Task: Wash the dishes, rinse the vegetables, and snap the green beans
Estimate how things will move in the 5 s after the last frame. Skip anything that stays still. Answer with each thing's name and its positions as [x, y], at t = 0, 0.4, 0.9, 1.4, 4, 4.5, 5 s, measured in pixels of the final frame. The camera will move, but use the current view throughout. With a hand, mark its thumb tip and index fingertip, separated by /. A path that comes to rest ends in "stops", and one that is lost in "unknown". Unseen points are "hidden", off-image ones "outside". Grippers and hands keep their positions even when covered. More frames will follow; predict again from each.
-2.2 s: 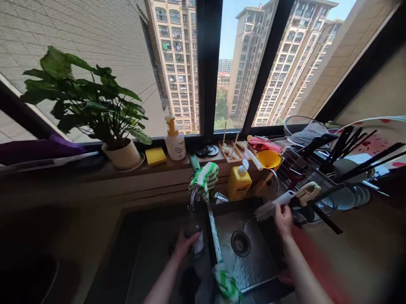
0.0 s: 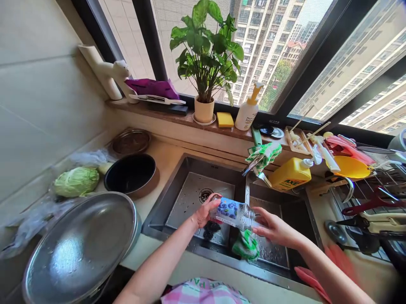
clear glass jar with blue label: [231, 213] [236, 220] [233, 212] [235, 214] [218, 190] [217, 187] [222, 192]
white bottle brush: [249, 220] [251, 222] [250, 213] [255, 217] [227, 199] [227, 197] [227, 203]
left hand: [220, 202]/[222, 199] [223, 204]/[231, 219] [219, 201]/[224, 202] [223, 219]/[223, 197] [211, 179]/[216, 182] [215, 179]/[220, 184] [216, 182]/[222, 188]
right hand: [252, 228]/[249, 212] [256, 221]/[249, 220] [252, 213]/[250, 217] [254, 222]/[253, 227] [227, 206]/[224, 201] [229, 209]/[226, 198] [228, 211]/[223, 199]

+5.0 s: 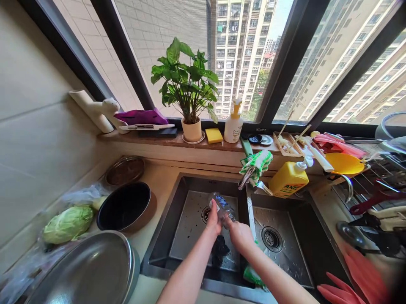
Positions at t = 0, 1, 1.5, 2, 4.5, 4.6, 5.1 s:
clear glass jar with blue label: [222, 209] [218, 206] [216, 205] [220, 205] [214, 201] [213, 202] [217, 201]
white bottle brush: [229, 220] [227, 223] [225, 219] [228, 218] [228, 231] [230, 231] [237, 223]
right hand: [231, 230]/[225, 217] [227, 227]/[221, 218] [231, 226]/[226, 219] [233, 230]/[226, 216] [236, 236]/[229, 232] [236, 236]/[229, 232] [246, 232]/[238, 225]

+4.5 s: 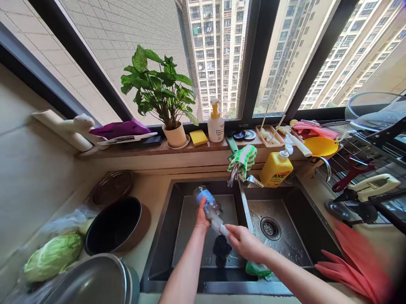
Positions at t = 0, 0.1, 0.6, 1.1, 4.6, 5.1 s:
clear glass jar with blue label: [207, 203] [206, 204] [210, 202] [210, 198] hidden [227, 199]
white bottle brush: [223, 230] [225, 229] [231, 220] [232, 218] [232, 211] [244, 191]
right hand: [231, 233]/[224, 231] [231, 233]/[225, 230] [240, 227]/[233, 222] [241, 227]/[234, 220] [234, 224]/[232, 211] [250, 196]/[245, 186]

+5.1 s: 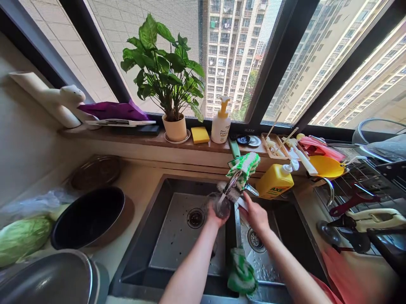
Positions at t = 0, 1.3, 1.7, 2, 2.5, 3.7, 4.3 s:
clear glass jar with blue label: [219, 205] [215, 213] [212, 217] [215, 224] [213, 230] [199, 217] [204, 219]
white bottle brush: [239, 200] [226, 222] [223, 226] [224, 230] hidden [220, 225] [218, 214]
left hand: [213, 200]/[221, 199] [210, 210]/[215, 210] [196, 209]/[207, 208] [198, 217]/[204, 214] [196, 212]/[209, 216] [181, 213]/[187, 206] [186, 213]/[192, 208]
right hand: [244, 206]/[241, 195] [227, 226]/[222, 221] [227, 228]/[222, 227] [226, 232]/[225, 235] unknown

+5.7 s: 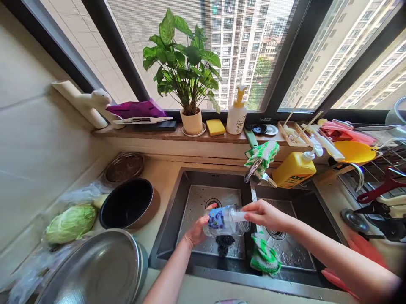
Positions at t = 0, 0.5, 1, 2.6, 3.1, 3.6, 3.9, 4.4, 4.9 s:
clear glass jar with blue label: [226, 221] [217, 211] [210, 211] [213, 228] [216, 221] [216, 216] [226, 232] [222, 231] [221, 215]
white bottle brush: [240, 216] [243, 211] [228, 201] [256, 235] [301, 223] [302, 261] [239, 246] [238, 246] [242, 226]
left hand: [209, 216]/[215, 205] [201, 210]/[202, 200] [195, 210]/[198, 204] [196, 208]/[212, 196] [196, 204]/[213, 198] [202, 203]/[216, 200] [209, 206]/[224, 202] [207, 206]/[221, 200] [203, 205]/[216, 200]
right hand: [243, 217]/[243, 223] [250, 208]/[246, 210] [236, 199]/[233, 203] [264, 242]/[260, 236] [320, 233]/[309, 225] [331, 294]/[308, 275] [251, 256]/[245, 248] [254, 267]/[245, 265] [251, 254]/[245, 250]

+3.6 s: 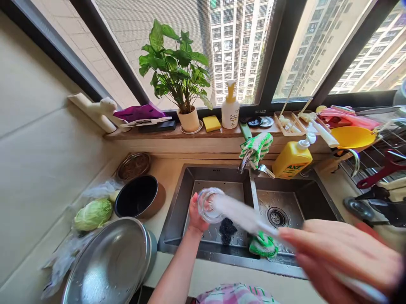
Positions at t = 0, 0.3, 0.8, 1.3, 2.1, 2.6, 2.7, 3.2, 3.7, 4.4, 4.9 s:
clear glass jar with blue label: [211, 204] [220, 217] [216, 216] [216, 203] [231, 216] [228, 214] [229, 212] [216, 200] [209, 198] [219, 200] [222, 196]
white bottle brush: [266, 228] [224, 224] [223, 224] [229, 208] [248, 218] [245, 220] [243, 217] [235, 221] [227, 222] [226, 221] [231, 216]
left hand: [198, 193]/[211, 190] [204, 194]/[218, 191] [201, 195]/[215, 190] [199, 194]/[211, 190] [210, 215]/[209, 195] [208, 209]/[218, 197] [207, 210]/[216, 195] [202, 196]/[216, 193] [202, 192]/[214, 195] [205, 188]/[213, 190] [212, 193]/[220, 191]
right hand: [287, 252]/[268, 237] [234, 232]/[230, 226] [236, 240]/[228, 238] [235, 231]/[231, 228] [257, 212]/[248, 220] [254, 224]/[246, 223] [253, 220]/[249, 224] [247, 230]/[239, 227] [233, 230]/[226, 221] [233, 233]/[229, 226] [232, 219]/[232, 230]

